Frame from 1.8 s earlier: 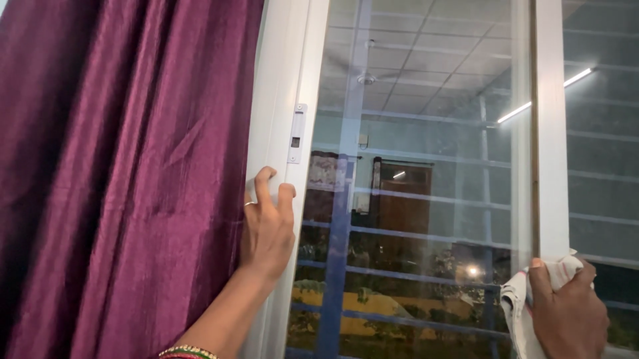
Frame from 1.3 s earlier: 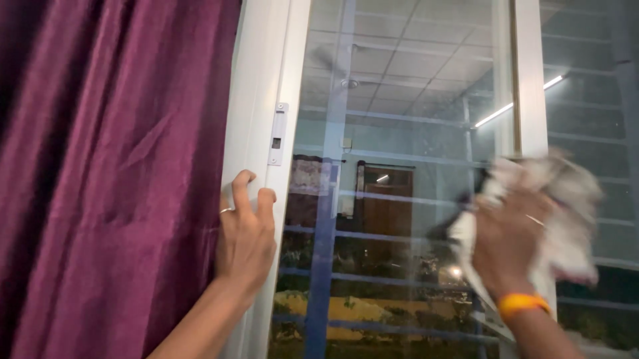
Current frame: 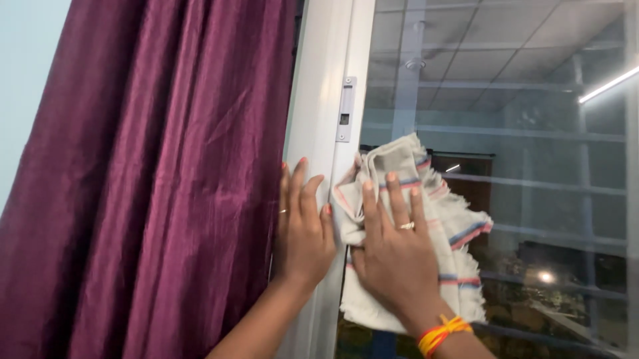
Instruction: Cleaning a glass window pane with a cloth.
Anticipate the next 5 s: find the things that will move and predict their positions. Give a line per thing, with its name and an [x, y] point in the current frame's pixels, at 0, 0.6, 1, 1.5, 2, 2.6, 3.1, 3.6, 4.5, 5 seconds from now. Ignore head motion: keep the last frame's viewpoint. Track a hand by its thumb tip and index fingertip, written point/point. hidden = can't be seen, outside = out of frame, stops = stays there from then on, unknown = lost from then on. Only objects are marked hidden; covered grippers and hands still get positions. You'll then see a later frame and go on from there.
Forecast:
off-white striped cloth: [411, 234] [431, 186] [430, 277] [425, 205] [510, 210] [458, 249] [569, 188] [552, 124] outside [447, 113]
left hand: [323, 205]/[319, 179] [332, 228]/[328, 186] [335, 228]/[329, 185] [331, 229]/[328, 188] [332, 230]/[328, 189] [326, 234]/[321, 191] [325, 237]/[322, 196] [333, 234]/[323, 192] [338, 247]/[324, 196] [356, 244]/[333, 201]
right hand: [358, 246]/[370, 184] [380, 195]/[375, 144] [376, 307]/[368, 264] [372, 215]/[375, 161] [459, 212]/[460, 171] [419, 250]/[426, 215] [518, 197]/[524, 150] [517, 93]/[547, 45] [618, 94]/outside [430, 90]/[468, 59]

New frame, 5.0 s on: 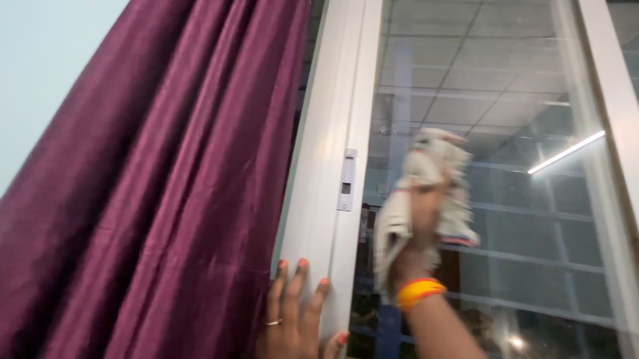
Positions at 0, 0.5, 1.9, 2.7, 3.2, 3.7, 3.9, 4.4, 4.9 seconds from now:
off-white striped cloth: [427, 204] [331, 232] [348, 214] [343, 207] [342, 205] [377, 207] [377, 202] [383, 202] [425, 193]
purple satin curtain: [165, 199] [165, 199] [135, 209] [155, 217] [160, 214] [168, 211] [168, 212] [180, 217] [191, 216]
left hand: [343, 329]/[322, 282] [306, 316]/[279, 275] [237, 208]/[238, 209] [253, 209]/[253, 213] [253, 209]/[250, 215] [250, 211]/[249, 224] stops
right hand: [412, 184]/[443, 162] [286, 241]/[278, 198] [316, 205]/[305, 162] [323, 201]/[305, 159] [320, 201]/[308, 167] [349, 190]/[356, 154] [352, 195]/[347, 157] [359, 196]/[356, 157] [396, 190]/[389, 154]

